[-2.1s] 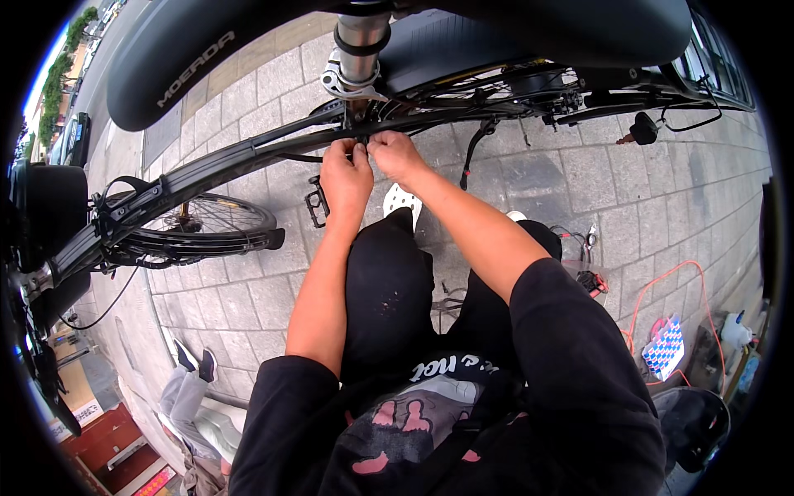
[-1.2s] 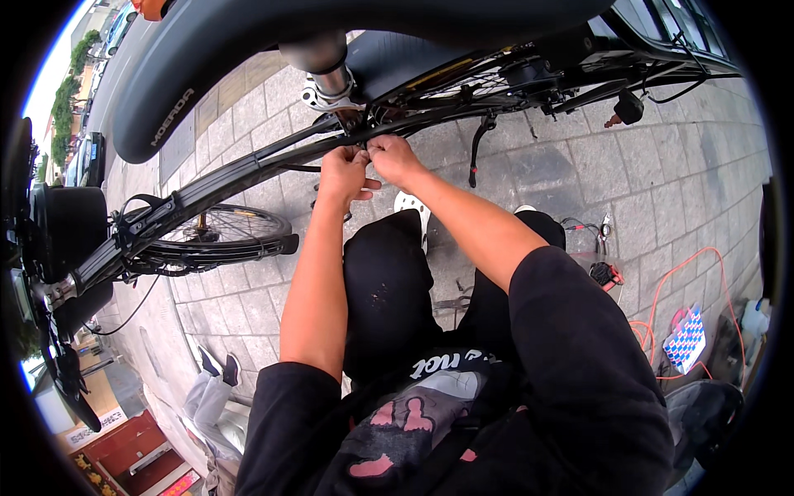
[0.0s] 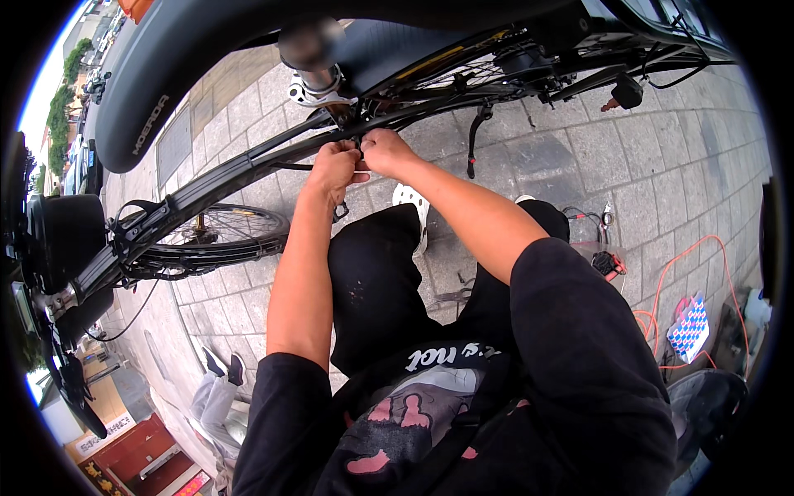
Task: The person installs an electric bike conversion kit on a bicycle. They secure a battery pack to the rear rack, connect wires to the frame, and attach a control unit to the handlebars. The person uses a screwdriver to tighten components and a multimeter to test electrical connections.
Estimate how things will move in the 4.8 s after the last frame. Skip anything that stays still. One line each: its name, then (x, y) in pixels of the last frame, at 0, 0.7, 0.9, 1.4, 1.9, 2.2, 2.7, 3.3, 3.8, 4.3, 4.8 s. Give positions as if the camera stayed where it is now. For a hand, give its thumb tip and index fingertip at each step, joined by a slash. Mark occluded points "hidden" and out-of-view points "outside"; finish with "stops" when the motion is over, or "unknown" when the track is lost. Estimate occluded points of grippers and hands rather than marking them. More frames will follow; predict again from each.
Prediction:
black electrical cable: (359, 148) (359, 147) (362, 146) (359, 149) (362, 148) (359, 148) (358, 148) (355, 149) (356, 151) (358, 147) (327, 149)
left hand: (359, 151)/(364, 150) (356, 140)/(365, 154) (354, 141)/(363, 153) (345, 139)/(351, 148) (354, 139)/(359, 151) (352, 138)/(360, 149) (351, 138)/(358, 149) (348, 142)/(350, 145) (348, 141)/(353, 146) (347, 144)/(346, 142) (282, 155)/(284, 149)
right hand: (365, 143)/(363, 151) (365, 145)/(367, 154) (366, 147)/(366, 150) (370, 154)/(368, 146) (367, 152)/(368, 150) (362, 142)/(359, 149) (365, 137)/(365, 143) (363, 138)/(365, 146) (362, 143)/(359, 149) (368, 142)/(366, 145) (375, 140)/(374, 131)

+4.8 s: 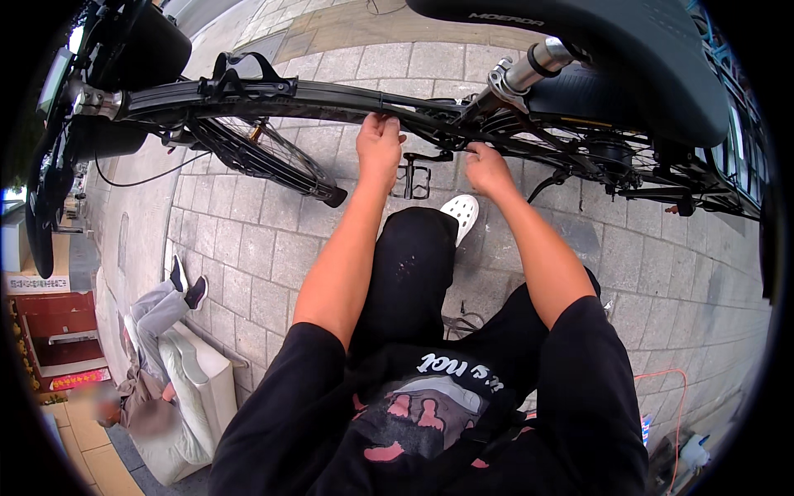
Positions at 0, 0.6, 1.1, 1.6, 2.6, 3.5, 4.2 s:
black electrical cable: (428, 136) (418, 124) (413, 122) (413, 122) hidden hidden hidden
left hand: (393, 118)/(395, 114) (410, 102)/(404, 89) (416, 98)/(409, 87) (324, 77)/(317, 58) (461, 109)/(455, 96) (529, 105)/(524, 113) (543, 105)/(548, 112)
right hand: (469, 152)/(468, 145) (609, 216)/(607, 216) (652, 273)/(650, 275) (650, 273)/(651, 274) (611, 260)/(611, 263) (608, 267)/(610, 267) (612, 275)/(614, 273)

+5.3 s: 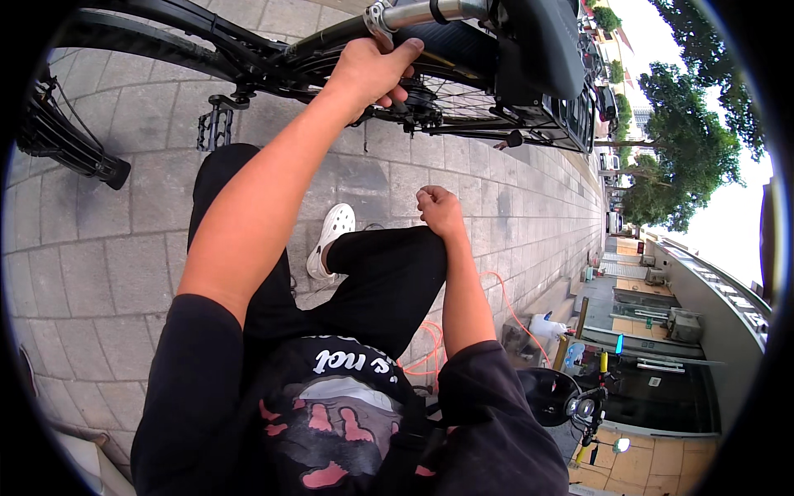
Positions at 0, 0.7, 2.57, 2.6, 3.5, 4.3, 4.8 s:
black bicycle saddle with silver seatpost: (540, 37) (540, 37) (540, 37) (540, 37) outside outside outside
silver quick-release seat clamp: (377, 22) (377, 20) (371, 17) (373, 17) (374, 21) (359, 11) (360, 17)
left hand: (423, 44)/(406, 67) (394, 52)/(350, 0) (386, 46)/(355, 4) (386, 47)/(355, 5) (385, 52)/(359, 10) (379, 34)/(325, 29) (361, 50)/outside
right hand: (421, 193)/(422, 194) (417, 198)/(418, 196) (435, 200)/(437, 196) (439, 197)/(442, 191) outside outside outside

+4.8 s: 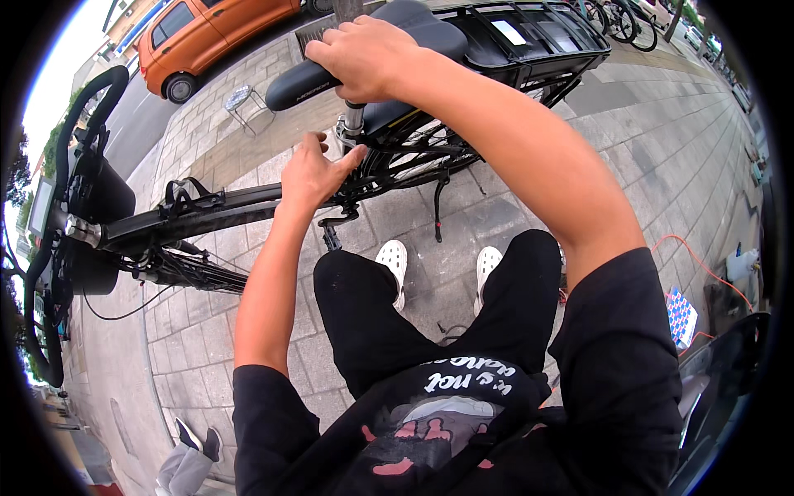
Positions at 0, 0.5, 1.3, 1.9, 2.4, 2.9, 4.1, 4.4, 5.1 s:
black bicycle saddle with silver seatpost: (360, 56) (358, 65) (358, 52) (383, 21) (387, 19) (749, 188) (548, 374) (557, 369) (563, 362)
black rectangular controller box with yellow label: (390, 115) (390, 115) (390, 115) (390, 115) (390, 115) (390, 115) (390, 115) (402, 98) (387, 80)
left hand: (359, 151)/(319, 141) (332, 146)/(322, 144) (359, 130)/(338, 133) (366, 128)/(343, 126) (369, 126)/(346, 119) (354, 138)/(312, 118) (386, 128)/(369, 106) (384, 133)/(369, 94) (354, 104)/(362, 63)
right hand: (344, 80)/(324, 56) (338, 75)/(318, 62) (333, 78)/(316, 67) outside outside unknown

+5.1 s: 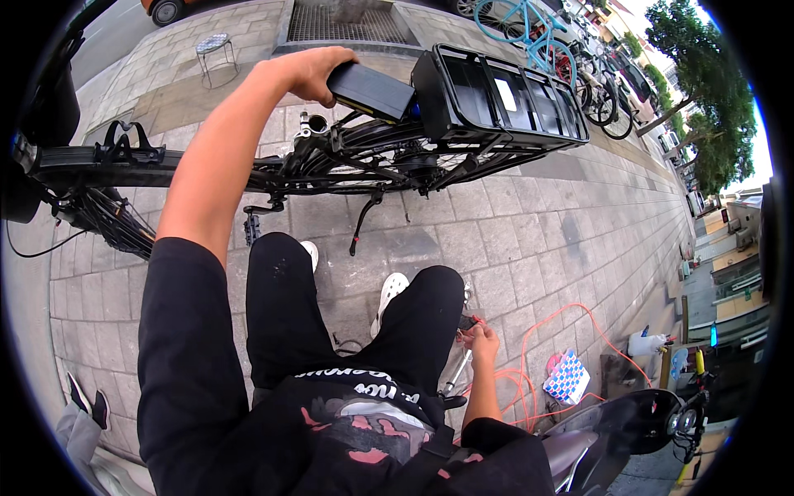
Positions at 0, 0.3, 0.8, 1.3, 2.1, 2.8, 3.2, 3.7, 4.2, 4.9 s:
black rectangular controller box with yellow label: (371, 92) (369, 98) (376, 94) (374, 96) (371, 112) (376, 105) (368, 101) (372, 94) (367, 134) (388, 143)
left hand: (328, 102)/(355, 64) (330, 113)/(351, 72) (337, 106)/(360, 68) (334, 110)/(361, 72) (338, 119)/(344, 92) (340, 117)/(348, 83) (338, 117)/(340, 87) (332, 151)/(320, 147) (331, 140)/(377, 140) (353, 147)/(395, 145)
right hand: (477, 325)/(475, 325) (480, 303)/(476, 304) (455, 260)/(458, 256) (420, 243)/(424, 232) (335, 113)/(338, 88) (341, 105)/(358, 91) (362, 117)/(371, 87) (370, 106)/(369, 74) (390, 144)/(354, 106) (353, 179)/(374, 133)

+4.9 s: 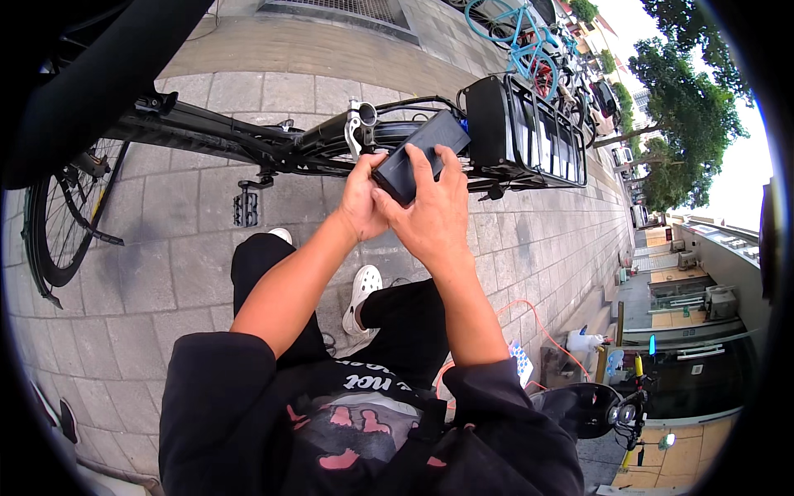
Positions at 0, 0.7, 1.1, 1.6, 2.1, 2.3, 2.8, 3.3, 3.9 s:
black rectangular controller box with yellow label: (421, 156) (434, 141) (420, 150) (430, 156) (430, 158) (429, 157) (425, 159) (434, 162) (429, 158)
left hand: (380, 152)/(421, 157) (373, 148)/(415, 146) (380, 156)/(408, 143) (407, 140)/(432, 164) (407, 137)/(430, 156) (407, 136)/(429, 154) (409, 135)/(434, 161) (415, 137)/(443, 165) (410, 137)/(445, 151)
right hand: (387, 194)/(420, 149) (375, 177)/(394, 159) (389, 151)/(464, 159) (404, 155)/(453, 174) (416, 142)/(458, 168) (421, 142)/(449, 167) (413, 144)/(439, 170) (408, 142)/(469, 162) (411, 200)/(432, 144)

